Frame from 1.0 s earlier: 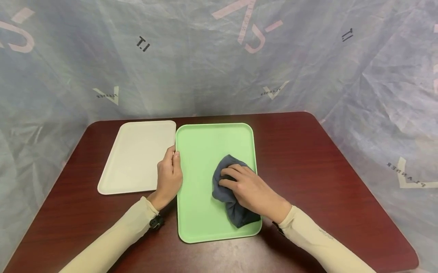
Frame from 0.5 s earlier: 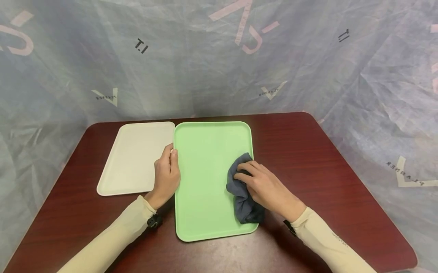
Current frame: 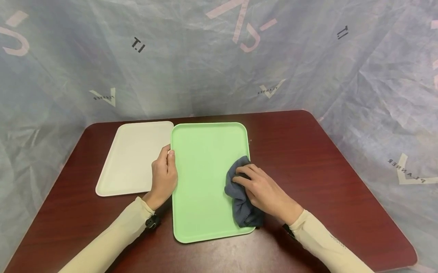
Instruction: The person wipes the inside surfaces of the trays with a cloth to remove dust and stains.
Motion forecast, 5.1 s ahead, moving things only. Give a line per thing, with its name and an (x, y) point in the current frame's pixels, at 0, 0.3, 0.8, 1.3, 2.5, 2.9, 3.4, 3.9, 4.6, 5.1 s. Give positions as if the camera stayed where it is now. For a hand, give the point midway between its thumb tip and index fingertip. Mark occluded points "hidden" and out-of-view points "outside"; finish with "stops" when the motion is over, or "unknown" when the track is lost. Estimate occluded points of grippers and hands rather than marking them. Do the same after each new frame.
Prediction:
green plastic tray: (211, 180) (211, 181) (211, 180) (214, 175) stops
dark blue-gray cloth: (243, 191) (242, 194) (238, 195) (220, 191) (200, 189) (201, 191) (218, 190) (234, 188) (243, 191) (241, 196)
left hand: (175, 148) (175, 148) (174, 147) (176, 145) (181, 147) (182, 145) (181, 144) (184, 146) stops
right hand: (240, 182) (239, 185) (232, 187) (211, 186) (182, 191) (184, 192) (205, 191) (229, 183) (242, 180) (239, 188)

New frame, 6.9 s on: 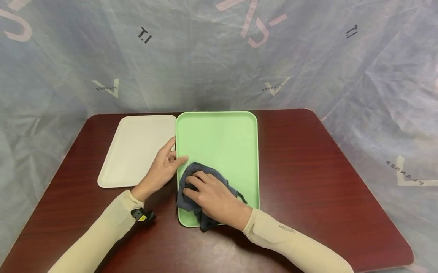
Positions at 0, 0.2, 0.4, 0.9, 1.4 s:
dark blue-gray cloth: (203, 193) (210, 193) (222, 193) (237, 192) (246, 192)
right hand: (192, 192) (200, 191) (214, 189) (234, 185) (246, 183)

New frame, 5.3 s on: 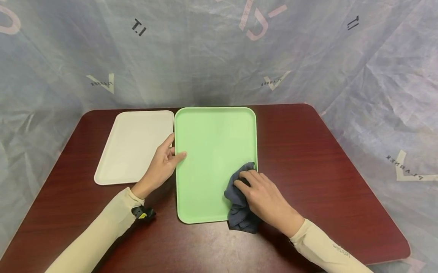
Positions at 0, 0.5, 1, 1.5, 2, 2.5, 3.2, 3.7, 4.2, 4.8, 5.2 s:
dark blue-gray cloth: (242, 197) (243, 202) (242, 205) (223, 202) (198, 202) (194, 203) (206, 204) (230, 205) (240, 208) (241, 214) (237, 217)
right hand: (243, 185) (243, 191) (240, 195) (216, 196) (190, 198) (184, 201) (200, 200) (224, 198) (239, 197) (238, 206) (232, 212)

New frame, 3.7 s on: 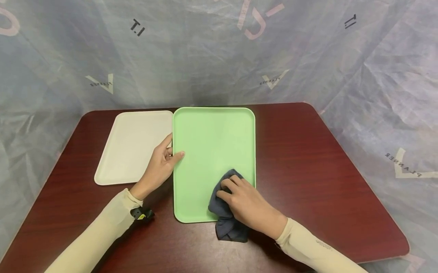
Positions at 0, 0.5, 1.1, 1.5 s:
dark blue-gray cloth: (229, 204) (240, 207) (240, 213) (237, 215)
right hand: (224, 197) (239, 196) (237, 205) (231, 211)

